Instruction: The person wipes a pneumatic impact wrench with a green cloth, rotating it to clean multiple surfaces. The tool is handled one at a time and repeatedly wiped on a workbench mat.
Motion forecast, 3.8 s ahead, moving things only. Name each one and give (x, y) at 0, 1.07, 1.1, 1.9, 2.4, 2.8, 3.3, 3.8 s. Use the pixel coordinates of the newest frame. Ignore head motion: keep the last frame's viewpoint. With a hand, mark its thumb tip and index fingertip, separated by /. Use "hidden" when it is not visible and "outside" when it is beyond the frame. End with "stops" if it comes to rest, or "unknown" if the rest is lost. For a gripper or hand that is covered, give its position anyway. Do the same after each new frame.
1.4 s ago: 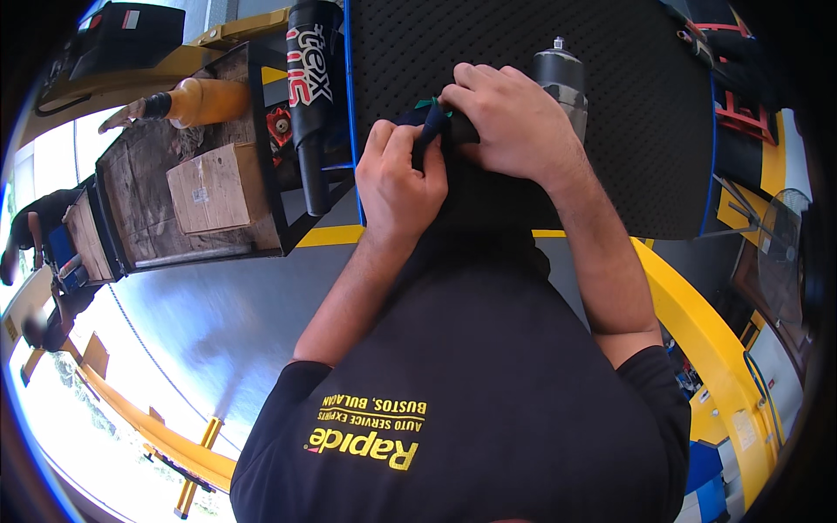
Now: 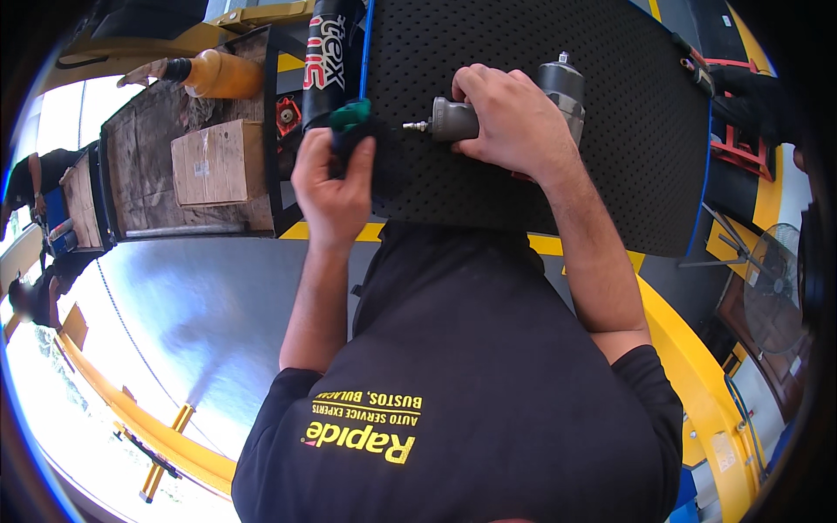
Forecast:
gray pneumatic impact wrench: (530, 118) (534, 120) (535, 120) (541, 125) (547, 123) (597, 144) (646, 178) (657, 191)
green and dark navy cloth: (360, 137) (421, 131) (422, 132) (309, 181) (437, 128) (390, 137) (489, 132) (604, 204)
left hand: (367, 140)/(358, 132) (432, 139)/(412, 138) (433, 138)/(413, 137) (297, 169)/(282, 158) (450, 127)/(426, 123) (384, 131)/(366, 117) (485, 121)/(477, 104) (589, 190)/(609, 150)
right hand: (465, 137)/(463, 95) (465, 137)/(461, 95) (465, 136)/(461, 95) (471, 138)/(472, 91) (472, 131)/(471, 88) (532, 150)/(558, 106) (648, 198)/(662, 178) (668, 270)/(666, 249)

